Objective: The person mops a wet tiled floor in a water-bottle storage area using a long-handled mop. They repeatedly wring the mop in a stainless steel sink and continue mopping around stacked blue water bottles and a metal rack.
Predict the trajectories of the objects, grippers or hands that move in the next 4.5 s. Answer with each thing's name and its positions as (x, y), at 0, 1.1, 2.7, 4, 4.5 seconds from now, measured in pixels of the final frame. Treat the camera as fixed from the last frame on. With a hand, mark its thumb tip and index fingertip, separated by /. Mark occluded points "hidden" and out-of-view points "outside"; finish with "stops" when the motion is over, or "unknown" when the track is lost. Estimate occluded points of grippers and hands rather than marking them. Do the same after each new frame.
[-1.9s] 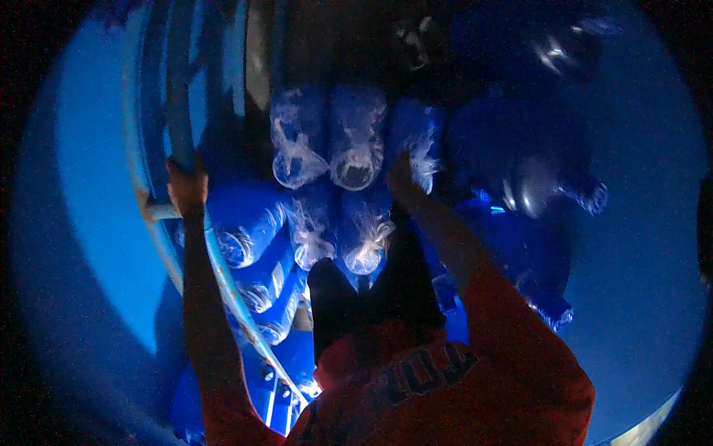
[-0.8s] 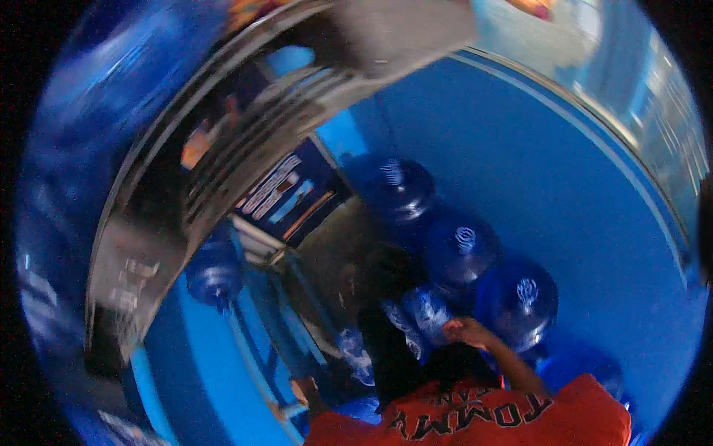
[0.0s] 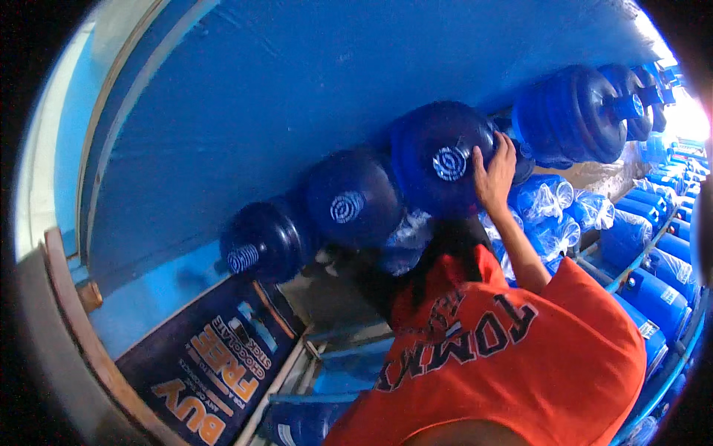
left hand: (398, 325)/(393, 325) (330, 207)/(330, 203) (393, 274)/(386, 271) (406, 221)/(408, 207) (406, 220)/(408, 206)
right hand: (479, 150)/(498, 134) (480, 145)/(503, 137) (508, 261)/(506, 257) (419, 256)/(411, 258) (402, 267)/(392, 270)

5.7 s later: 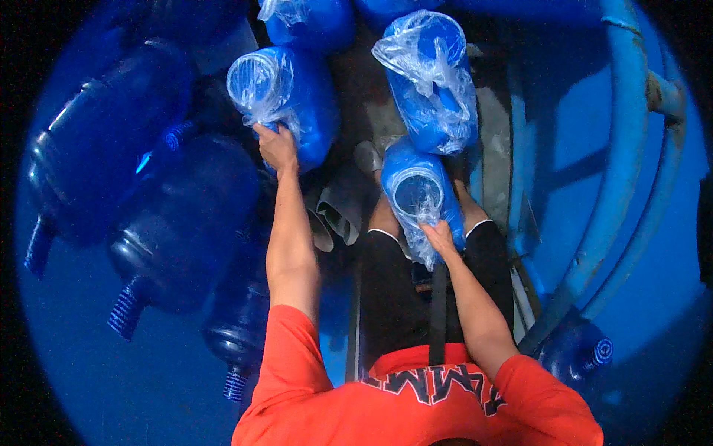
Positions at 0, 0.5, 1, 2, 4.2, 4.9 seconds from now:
blue jug wrapped in clear plastic: (421, 201) (416, 206) (414, 208) (419, 204) (288, 271) (425, 193)
left hand: (280, 126)/(260, 126) (271, 124)/(254, 123) (269, 121)/(252, 121) (264, 125)/(257, 125) (199, 396)/(188, 369) (306, 143)/(266, 142)
right hand: (418, 224)/(425, 225) (417, 238)/(424, 239) (419, 239)/(424, 233) (423, 234)/(428, 227) (501, 174)/(495, 143) (430, 228)/(433, 226)

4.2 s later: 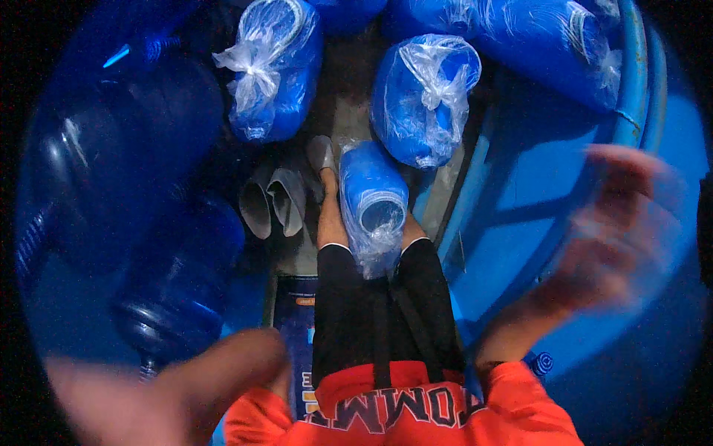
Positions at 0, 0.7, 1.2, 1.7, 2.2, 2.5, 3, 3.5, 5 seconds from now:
blue jug wrapped in clear plastic: (373, 204) (371, 203) (362, 197) (355, 168) (357, 145) (356, 117) (353, 114) (345, 114) (345, 111)
left hand: (153, 432)/(131, 379) (287, 111)/(247, 95) (288, 124)/(252, 86) (291, 126)/(253, 87) (289, 128)/(253, 93) (287, 132)/(251, 97) (287, 135)/(251, 100) (284, 130)/(242, 113) (301, 136)/(291, 135)
right hand: (569, 169)/(567, 148) (370, 238)/(372, 237) (360, 225)/(365, 226) (352, 186)/(355, 188) (351, 153)/(356, 158) (350, 117)/(353, 125) (343, 111)/(348, 115) (342, 105)/(345, 113) (615, 12)/(631, 26)

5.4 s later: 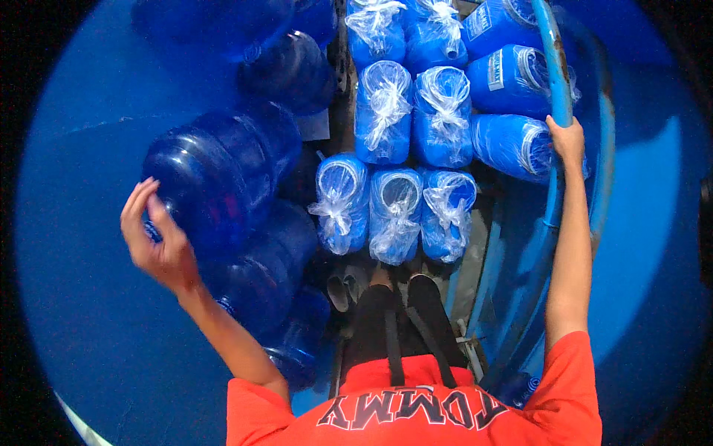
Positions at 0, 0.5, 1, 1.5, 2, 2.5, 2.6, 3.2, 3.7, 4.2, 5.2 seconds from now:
left hand: (160, 198)/(161, 182) (190, 169)/(195, 153) (193, 172)/(197, 157) (199, 177)/(200, 164) (211, 201)/(211, 196) (199, 5)/outside outside outside unknown
right hand: (548, 116)/(559, 123) (544, 118)/(557, 124) (542, 120)/(556, 127) (539, 125)/(555, 130) (541, 139)/(558, 142) (537, 156)/(553, 166) (519, 85)/(530, 101) unknown

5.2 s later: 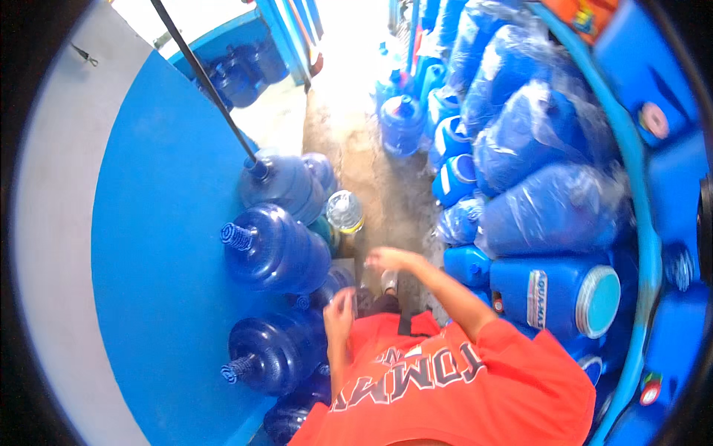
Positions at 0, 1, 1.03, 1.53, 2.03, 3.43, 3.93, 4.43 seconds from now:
mop with gray and red handle: hidden (138, 175) (138, 175) (138, 175) (138, 175) (138, 175) (122, 210) (126, 203)
left hand: (349, 299)/(351, 296) (284, 110)/(286, 110) (282, 103)/(283, 103) (250, 93)/(251, 95) (226, 113)/(227, 117) (178, 137)/(180, 138) (117, 189)/(119, 199) (116, 185)/(118, 183)
right hand: (373, 262)/(373, 262) (374, 100)/(376, 102) (374, 95)/(377, 96) (353, 78)/(354, 79) (251, 83)/(253, 83) (150, 140)/(152, 139) (84, 154)/(83, 161) (74, 170)/(73, 175)

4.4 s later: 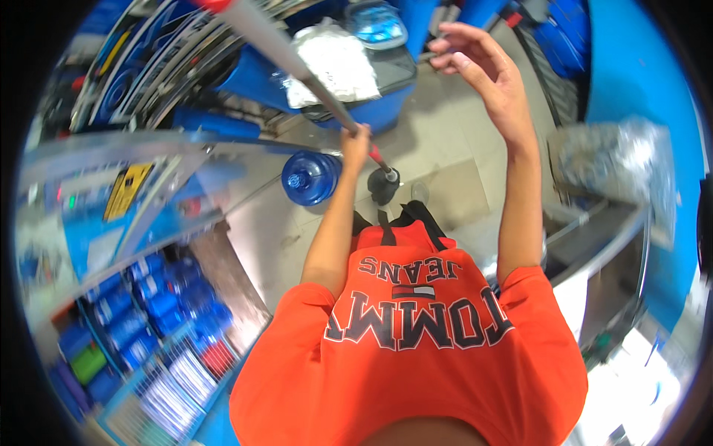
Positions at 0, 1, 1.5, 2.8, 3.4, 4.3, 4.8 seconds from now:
mop with gray and red handle: (332, 106) (364, 226) (298, 278) (513, 167) (473, 229) (312, 307) (491, 116)
left hand: (365, 124)/(365, 131) (364, 229)/(345, 236) (392, 294)/(378, 300) (507, 174)/(497, 168) (484, 219)/(467, 222) (403, 282)/(395, 294) (485, 144)/(476, 136)
right hand: (456, 58)/(445, 32) (440, 206)/(436, 223) (318, 267)/(326, 277) (636, 139)/(630, 149) (578, 211)/(576, 222) (345, 293)/(352, 297) unknown

